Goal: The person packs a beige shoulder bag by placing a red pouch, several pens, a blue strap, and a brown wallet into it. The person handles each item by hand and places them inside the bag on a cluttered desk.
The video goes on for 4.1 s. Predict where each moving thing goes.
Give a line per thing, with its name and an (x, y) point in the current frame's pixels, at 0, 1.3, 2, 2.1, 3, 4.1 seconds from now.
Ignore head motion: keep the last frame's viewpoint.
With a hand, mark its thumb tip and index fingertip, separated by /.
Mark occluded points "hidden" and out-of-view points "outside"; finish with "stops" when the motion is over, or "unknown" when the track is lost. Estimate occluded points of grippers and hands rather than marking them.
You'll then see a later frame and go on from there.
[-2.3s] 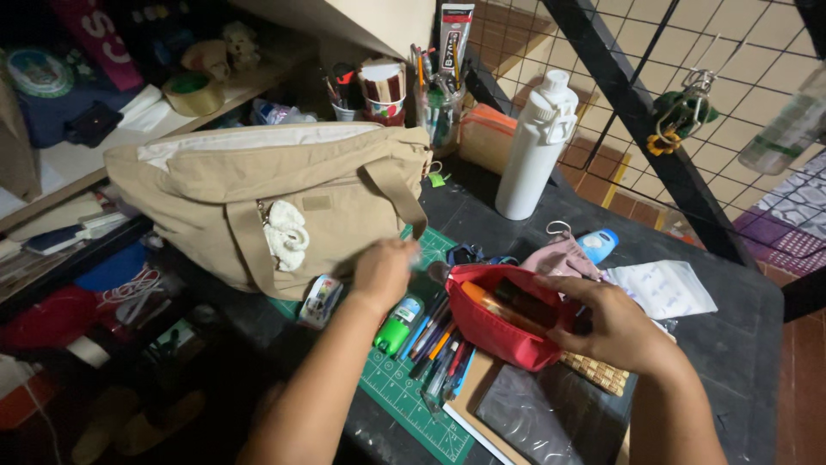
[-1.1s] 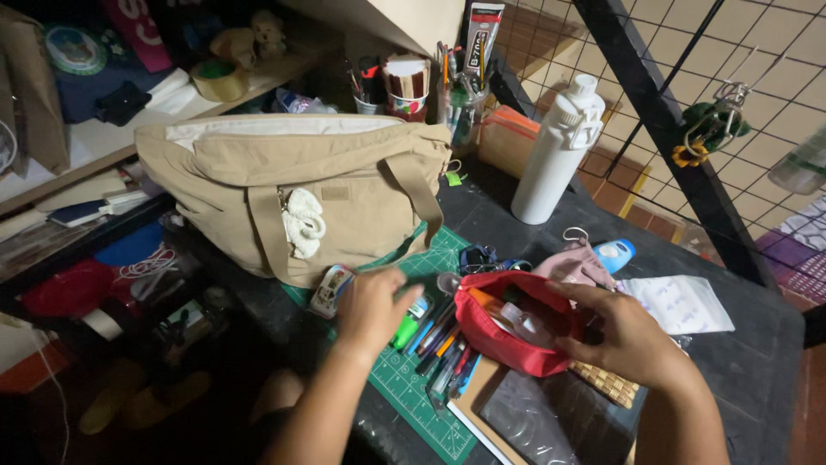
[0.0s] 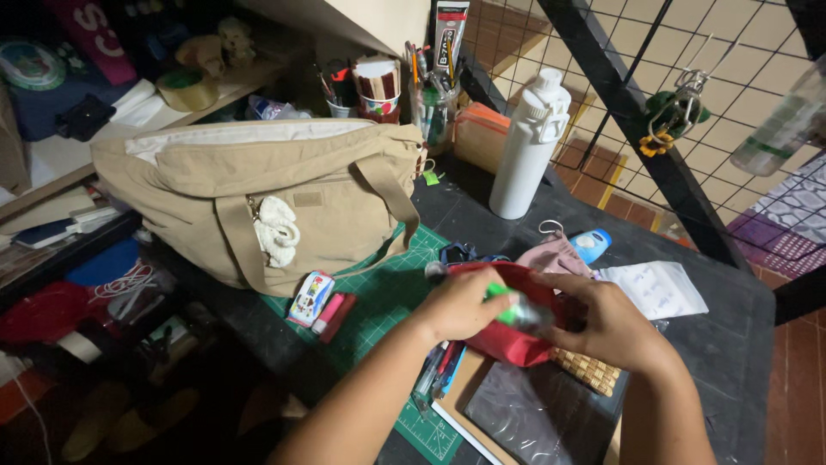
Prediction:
dark red lip tint tube: (338, 318) (352, 312) hidden hidden (478, 312) (478, 312)
pink lip balm tube: (328, 313) (328, 313) (328, 313) (328, 313) (466, 295) (465, 317)
small white printed case: (310, 298) (310, 298) (310, 298) (310, 298) (310, 298) (322, 287)
left hand: (518, 298)/(504, 285) (364, 313)/(355, 305) (491, 301)/(489, 302) (488, 311)/(488, 313) (455, 301)/(459, 289) (328, 299)/(311, 274)

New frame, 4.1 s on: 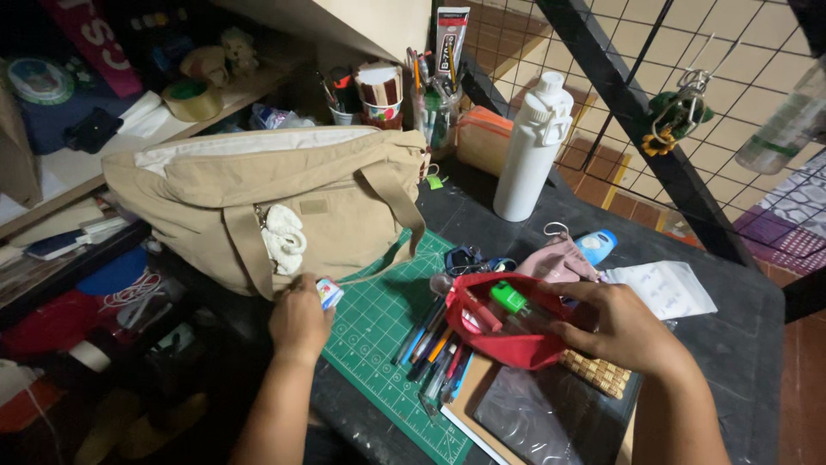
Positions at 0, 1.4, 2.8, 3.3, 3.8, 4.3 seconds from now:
red zip pouch: (508, 323) (525, 326) (521, 324) (511, 319) (428, 311) (397, 307)
small white printed case: (327, 293) (502, 299) (485, 297) hidden hidden hidden
left hand: (333, 306)/(316, 280) (488, 290)/(493, 282) (483, 321)/(476, 305) (494, 302)/(485, 289) (410, 298)/(397, 286) (506, 334)/(499, 293)
right hand: (556, 330)/(543, 287) (552, 333)/(537, 285) (554, 353)/(548, 288) (558, 318)/(562, 293) (489, 300)/(484, 282) (501, 298)/(492, 285)

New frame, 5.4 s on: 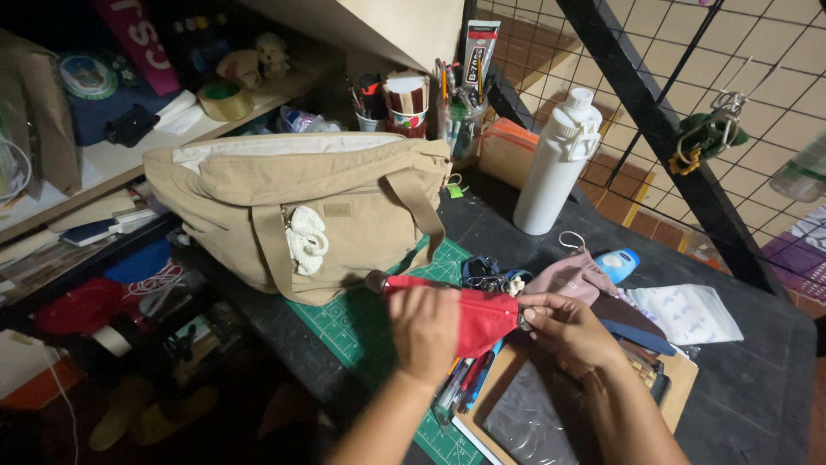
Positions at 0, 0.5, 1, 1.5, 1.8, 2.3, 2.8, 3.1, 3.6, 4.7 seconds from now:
red zip pouch: (470, 318) (454, 316) (426, 310) (429, 277) (455, 221) (287, 150) (333, 146) (327, 142) (256, 202) (342, 231)
beige shoulder bag: (302, 211) (302, 211) (303, 209) (300, 217) (289, 231) (309, 251) (309, 244) (314, 246) (309, 243) (300, 235)
left hand: (457, 298)/(454, 295) (390, 272)/(381, 271) (330, 212)/(309, 143) (313, 223)/(321, 212) (326, 226)/(304, 241) (298, 283)/(291, 222) (286, 302)/(297, 250) (285, 312)/(282, 300) (246, 297)/(238, 233) (240, 292)/(235, 182)
right hand: (530, 316)/(520, 305) (533, 316)/(525, 307) (455, 351)/(441, 265) (444, 311)/(439, 248) (472, 265)/(475, 185) (289, 200)/(311, 139) (333, 179)/(353, 131) (328, 177)/(350, 129) (301, 235)/(291, 186) (369, 220)/(325, 221)

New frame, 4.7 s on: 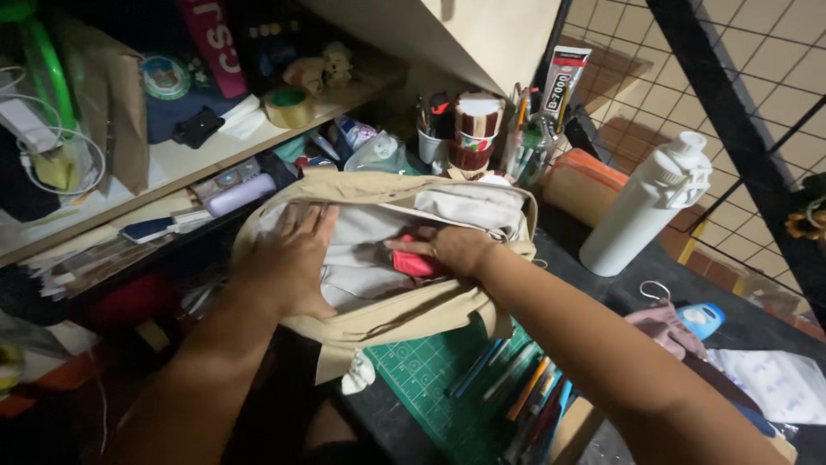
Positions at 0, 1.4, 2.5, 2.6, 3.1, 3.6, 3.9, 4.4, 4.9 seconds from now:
red zip pouch: (416, 257) (471, 253) stops
beige shoulder bag: (385, 265) (422, 285) (445, 292) stops
clear gel pen: (511, 371) (511, 371) (512, 394) (532, 405) (586, 373) (630, 344) (622, 346) hidden hidden
blue pen: (480, 366) (480, 366) (480, 366) (480, 366) (476, 371) (472, 377) (489, 385) (588, 375) (619, 330)
left hand: (321, 319)/(326, 204) (425, 286)/(421, 230) (478, 420)/(474, 414) (502, 430)/(498, 417) (600, 391)/(584, 344) (462, 388)/(458, 384) (486, 389)/(480, 382) (642, 361)/(616, 335) (510, 373)/(501, 373)
right hand: (443, 248)/(397, 243) (566, 206)/(526, 200) (599, 373)/(573, 358) (604, 374)/(582, 354) (607, 393)/(572, 417) (642, 372)/(616, 385) (629, 375)/(596, 378) (608, 381)/(581, 395) (640, 366)/(614, 381)

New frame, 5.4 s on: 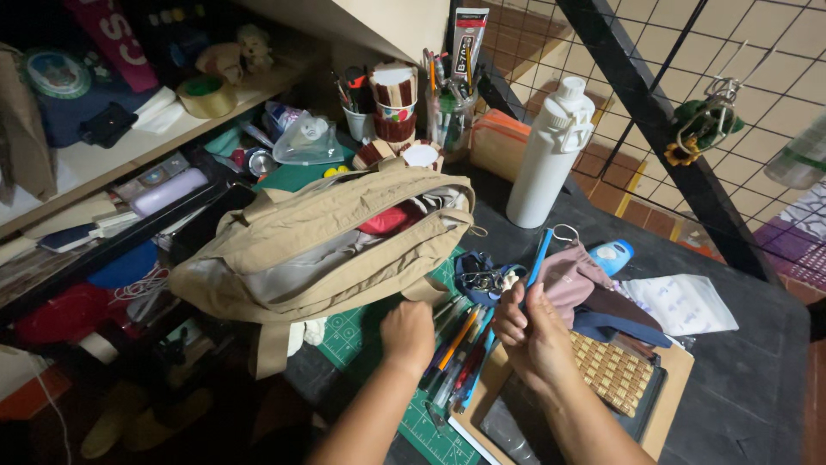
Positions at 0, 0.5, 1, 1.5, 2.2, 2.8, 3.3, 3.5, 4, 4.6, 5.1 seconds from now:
blue pen: (537, 262) (531, 275) (546, 272) (533, 278) (537, 279) (538, 283) (526, 285) (522, 288) (523, 272) (531, 265) (531, 264)
clear gel pen: (445, 311) (467, 296) (513, 282) (500, 299) hidden hidden hidden hidden hidden hidden hidden
clear pen with dark grip: hidden (444, 389) (444, 389) (443, 393) (485, 317) (488, 314) (482, 318) (482, 317) (513, 303) (521, 287) hidden
left hand: (420, 310)/(422, 322) (455, 323)/(454, 317) (437, 344)/(437, 341) (433, 437)/(433, 427) (458, 356)/(454, 337) (463, 345)/(458, 327) (471, 342)/(462, 328) (476, 336)/(469, 324) (505, 332)/(498, 322) (500, 351)/(495, 336) (422, 352)/(415, 350)
right hand: (540, 286)/(518, 301) (501, 305)/(498, 289) (518, 293)/(508, 284) (505, 302)/(494, 295) (514, 294)/(504, 290) (515, 298)/(505, 293) (500, 308)/(491, 301) (495, 311)/(483, 302) (531, 298)/(494, 297) (525, 286)/(507, 298) (541, 283)/(519, 310)

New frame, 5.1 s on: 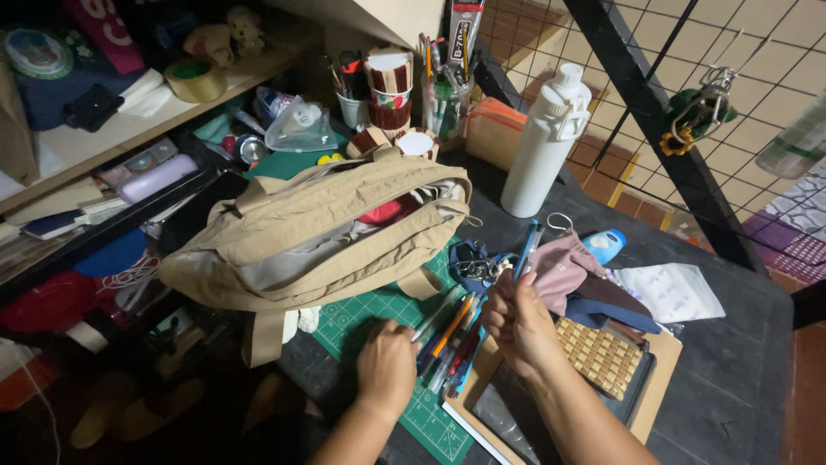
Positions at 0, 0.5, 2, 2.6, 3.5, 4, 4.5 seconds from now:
grey pen: (435, 315) (430, 315) (512, 264) (515, 250) hidden hidden hidden
orange pen: (450, 328) (450, 328) (442, 319) (504, 270) (516, 267) (495, 285) (509, 272)
dark purple pen: (436, 340) (436, 340) (436, 340) (436, 340) (419, 327) (479, 303) (516, 260)
left hand: (417, 342)/(410, 340) (413, 289)/(410, 289) (436, 270)/(430, 268) (492, 251)/(467, 246) (410, 334)/(406, 330) (486, 265)/(471, 263) (466, 289)/(449, 298)
right hand: (534, 272)/(512, 299) (515, 282)/(480, 295) (507, 285)/(480, 309) (511, 284)/(491, 306) (517, 285)/(508, 305) (499, 299)/(460, 301) (521, 288)/(497, 305)

